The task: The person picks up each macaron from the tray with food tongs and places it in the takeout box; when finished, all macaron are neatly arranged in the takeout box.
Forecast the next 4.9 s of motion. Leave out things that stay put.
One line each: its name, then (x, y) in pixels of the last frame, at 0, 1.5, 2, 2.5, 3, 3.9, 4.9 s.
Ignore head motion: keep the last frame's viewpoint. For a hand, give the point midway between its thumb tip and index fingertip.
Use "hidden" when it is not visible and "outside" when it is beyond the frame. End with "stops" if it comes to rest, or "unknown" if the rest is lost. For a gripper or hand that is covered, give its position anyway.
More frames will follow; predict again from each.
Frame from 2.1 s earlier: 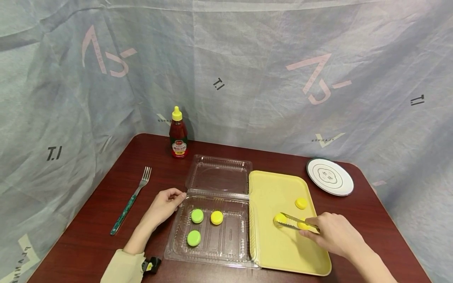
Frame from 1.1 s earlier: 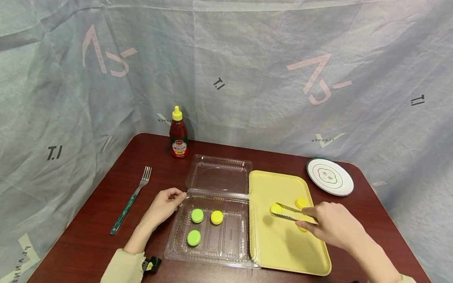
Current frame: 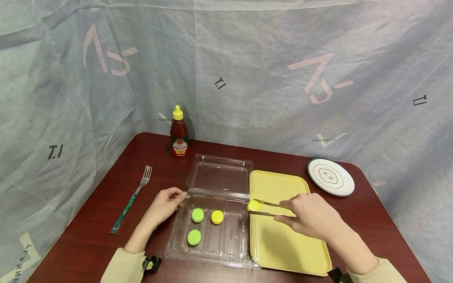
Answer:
metal food tongs: (283, 211) (248, 231) (242, 237) (241, 237) (241, 236) (255, 228) (297, 216)
yellow macaron: (253, 206) (224, 231) (217, 238) stops
right hand: (286, 218) (251, 237) (247, 244) (246, 244) (245, 244) (253, 233) (294, 217)

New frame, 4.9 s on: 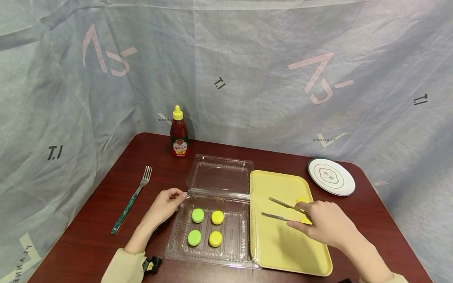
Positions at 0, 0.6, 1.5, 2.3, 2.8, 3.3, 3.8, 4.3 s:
metal food tongs: (297, 216) (319, 222) (332, 232) (333, 233) (333, 233) (334, 230) (329, 224) (316, 215)
yellow macaron: (305, 223) (305, 223) (305, 223) (305, 224) (306, 223) (305, 220) (300, 213) (286, 206)
right hand: (294, 218) (316, 227) (329, 236) (331, 240) (331, 240) (328, 236) (323, 227) (316, 221)

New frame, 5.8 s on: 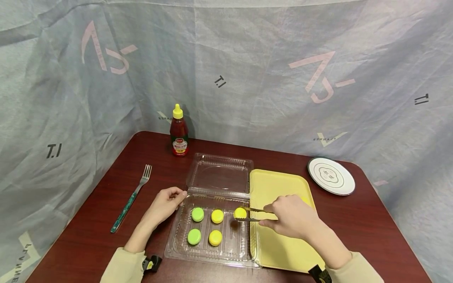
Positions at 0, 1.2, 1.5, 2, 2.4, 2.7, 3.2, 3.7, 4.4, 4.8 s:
metal food tongs: (269, 216) (261, 219) (260, 219) (260, 219) (260, 219) (259, 219) (262, 218) (269, 213) (291, 204) (308, 199)
right hand: (270, 224) (262, 225) (261, 225) (261, 225) (261, 225) (261, 225) (262, 224) (270, 221) (289, 209) (304, 203)

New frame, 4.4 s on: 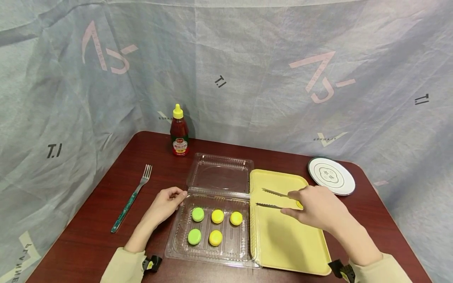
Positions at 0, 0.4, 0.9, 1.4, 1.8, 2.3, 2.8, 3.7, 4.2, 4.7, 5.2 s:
metal food tongs: (291, 204) (308, 199) (320, 200) (326, 203) (328, 206) (329, 208) (328, 208) (327, 205) (319, 202) (307, 201) (292, 205)
yellow macaron: (300, 204) (300, 204) (300, 204) (300, 204) (300, 204) (303, 202) (303, 202) (300, 198) (290, 196) (277, 196) (263, 201)
right hand: (289, 209) (304, 203) (314, 199) (320, 206) (324, 209) (324, 213) (327, 214) (325, 211) (320, 209) (306, 208) (292, 212)

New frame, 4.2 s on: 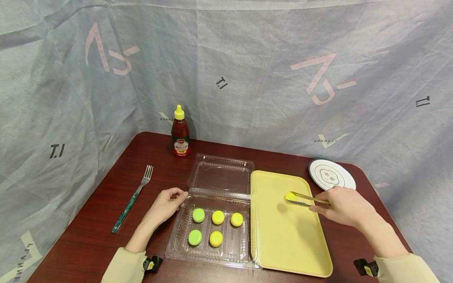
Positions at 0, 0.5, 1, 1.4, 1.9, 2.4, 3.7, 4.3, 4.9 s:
metal food tongs: (319, 204) (307, 202) (293, 206) (281, 212) (270, 223) (265, 233) (261, 238) stops
yellow macaron: (291, 197) (278, 197) (263, 202) (251, 209) (242, 222) (238, 233) (236, 239) stops
right hand: (320, 210) (306, 209) (293, 214) (283, 220) (272, 231) (269, 240) (265, 246) stops

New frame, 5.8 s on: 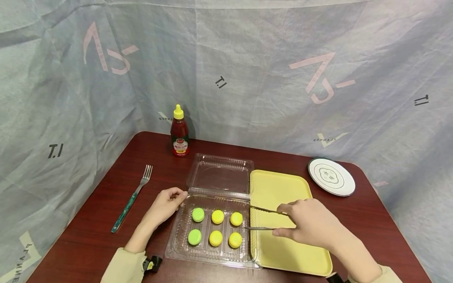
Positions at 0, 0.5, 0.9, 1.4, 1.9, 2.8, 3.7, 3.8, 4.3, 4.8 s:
metal food tongs: (281, 222) (300, 209) (314, 204) (330, 206) (341, 214) (345, 228) stops
left hand: (189, 196) (189, 196) (189, 196) (189, 196) (189, 196) (189, 196) (189, 196) (189, 196) (188, 190) (189, 180)
right hand: (279, 226) (298, 212) (311, 206) (328, 206) (337, 213) (342, 223) (344, 225) (345, 222) (319, 199) (278, 188)

